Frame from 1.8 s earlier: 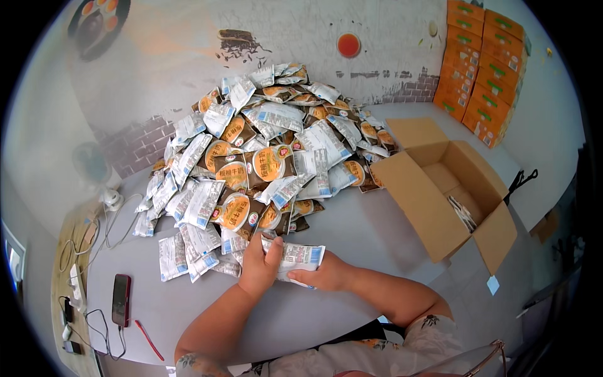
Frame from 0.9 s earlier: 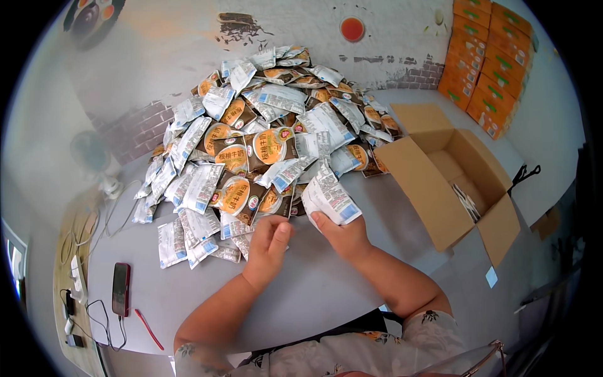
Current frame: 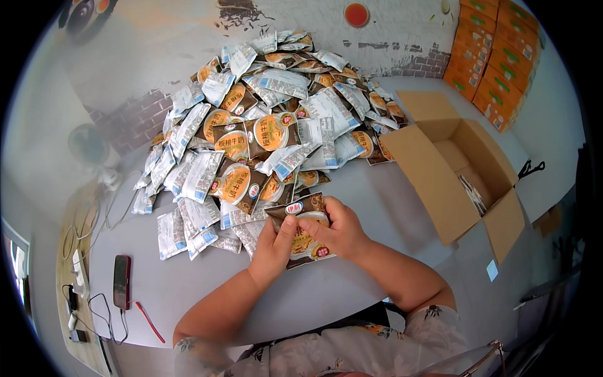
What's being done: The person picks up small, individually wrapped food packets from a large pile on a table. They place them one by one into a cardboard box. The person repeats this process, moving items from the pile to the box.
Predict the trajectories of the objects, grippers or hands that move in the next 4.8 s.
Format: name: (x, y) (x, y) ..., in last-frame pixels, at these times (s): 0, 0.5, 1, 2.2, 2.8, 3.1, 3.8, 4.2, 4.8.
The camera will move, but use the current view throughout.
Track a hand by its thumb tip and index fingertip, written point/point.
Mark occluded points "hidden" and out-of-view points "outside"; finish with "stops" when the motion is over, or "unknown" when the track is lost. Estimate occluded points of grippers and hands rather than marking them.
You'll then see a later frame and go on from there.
left hand: (290, 218)/(295, 210) (284, 220)/(289, 220) (299, 236)/(303, 219) (282, 211)/(291, 207) (283, 213)/(290, 205) (296, 227)/(301, 215) (297, 227)/(301, 217) stops
right hand: (304, 224)/(311, 213) (299, 232)/(296, 218) (300, 227)/(300, 216) (306, 214)/(309, 218) (306, 217)/(297, 213) (313, 207)/(303, 202) (309, 208)/(303, 207) stops

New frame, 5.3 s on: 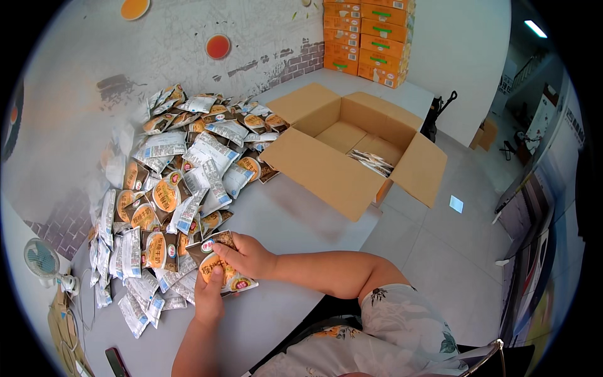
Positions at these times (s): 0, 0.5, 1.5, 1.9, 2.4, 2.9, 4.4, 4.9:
brown and white walnut milk packet: (221, 264) (221, 268) (217, 250) (214, 250) (251, 207) (365, 129) hidden hidden
brown and white walnut milk packet: (187, 211) (187, 211) (187, 211) (187, 211) (187, 211) (187, 211) (187, 215) (200, 225)
left hand: (214, 266)/(220, 258) (208, 269)/(216, 259) (248, 285)/(212, 252) (246, 283)/(210, 244) (221, 276)/(201, 250) (233, 275)/(221, 252) (241, 274)/(239, 264) (212, 268)/(204, 253)
right hand: (217, 248)/(220, 251) (215, 252)/(218, 255) (219, 240)/(203, 244) (214, 257)/(203, 248) (251, 222)/(238, 207) (369, 135)/(368, 125) (211, 215)/(200, 205) (215, 220)/(219, 221)

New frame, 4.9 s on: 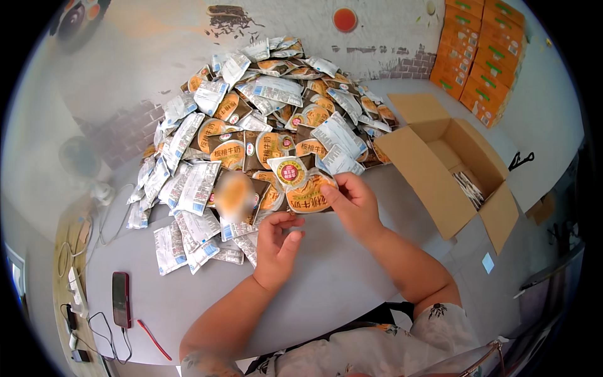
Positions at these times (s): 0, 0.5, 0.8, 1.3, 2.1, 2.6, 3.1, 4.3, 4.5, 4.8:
brown and white walnut milk packet: (304, 185) (300, 225) (310, 231) (314, 237) (314, 238) (318, 245) stops
left hand: (298, 234)/(290, 215) (304, 233)/(310, 224) (313, 242)/(316, 233) (319, 255)/(319, 241) (320, 248)/(319, 242) (325, 262)/(321, 247) (324, 262)/(322, 248) (326, 262)/(321, 244) (328, 264)/(321, 246) (327, 264)/(323, 249)
right hand: (324, 187)/(325, 188) (316, 222)/(318, 224) (314, 214)/(320, 220) (308, 239)/(301, 218) (310, 216)/(304, 219) (312, 211)/(306, 222) (313, 209)/(305, 224) (311, 215)/(305, 224) (314, 210)/(309, 225) (307, 221)/(311, 228)

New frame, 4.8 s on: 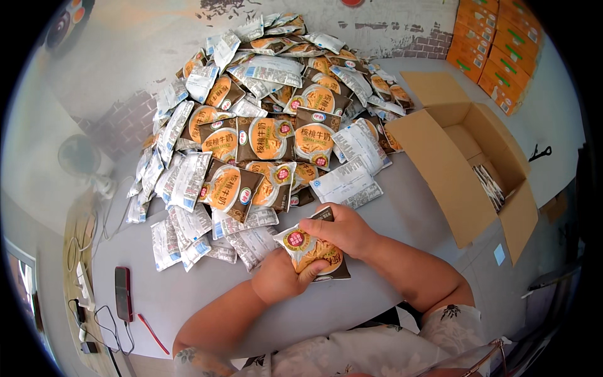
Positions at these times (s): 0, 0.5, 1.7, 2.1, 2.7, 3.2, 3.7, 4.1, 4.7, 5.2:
brown and white walnut milk packet: (313, 248) (291, 232) (295, 256) (294, 248) (298, 255) (301, 254) (299, 258) (301, 275) (298, 285) (299, 290)
left hand: (324, 267)/(322, 250) (290, 243)/(297, 229) (266, 226)/(287, 234) (261, 218)/(289, 228) (264, 225)/(287, 228) (274, 225)/(292, 226) (266, 220)/(290, 226) (308, 276)/(314, 243) (314, 263)/(304, 266) (314, 263)/(305, 272)
right hand: (303, 220)/(308, 227) (309, 214)/(302, 227) (291, 286)/(286, 274) (293, 279)/(288, 274) (293, 288)/(288, 284) (295, 286)/(283, 278) (295, 287)/(284, 281) (298, 302)/(294, 297) (297, 310)/(293, 305) (298, 314)/(293, 310)

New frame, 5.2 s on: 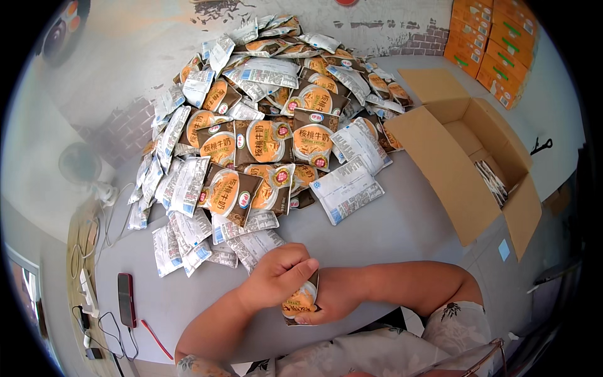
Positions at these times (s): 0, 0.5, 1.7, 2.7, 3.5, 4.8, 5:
brown and white walnut milk packet: (301, 293) (301, 293) (300, 288) (304, 271) (305, 284) (307, 266) (300, 259)
left hand: (315, 266)/(306, 275) (313, 267)/(309, 276) (307, 260)/(312, 268) (277, 242)/(302, 248) (331, 301)/(316, 253) (308, 271)/(285, 262) (289, 246)/(280, 245)
right hand: (301, 318)/(296, 314) (302, 318)/(298, 313) (302, 314)/(297, 308) (303, 303)/(293, 290) (306, 303)/(307, 295) (307, 226)/(308, 245) (303, 240)/(305, 242)

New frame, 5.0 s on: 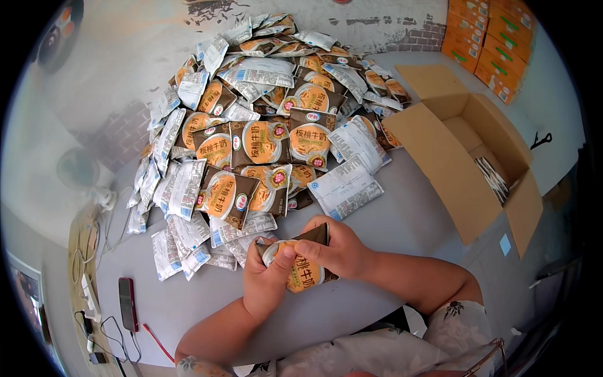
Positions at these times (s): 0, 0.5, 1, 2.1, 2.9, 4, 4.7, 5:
brown and white walnut milk packet: (299, 261) (302, 264) (301, 265) (300, 268) (262, 231) (310, 270) (305, 261) (304, 264)
left hand: (287, 249)/(279, 247) (298, 260)/(279, 254) (286, 253)/(275, 251) (299, 271)/(279, 267) (227, 221)/(248, 207) (325, 287)/(316, 264) (317, 278)/(311, 257) (315, 284)/(309, 259)
right hand: (302, 242)/(303, 244) (304, 232)/(308, 247) (304, 225)/(307, 244) (303, 231)/(306, 248) (306, 236)/(287, 233) (317, 217)/(313, 244) (316, 209)/(308, 234) (311, 220)/(306, 239)

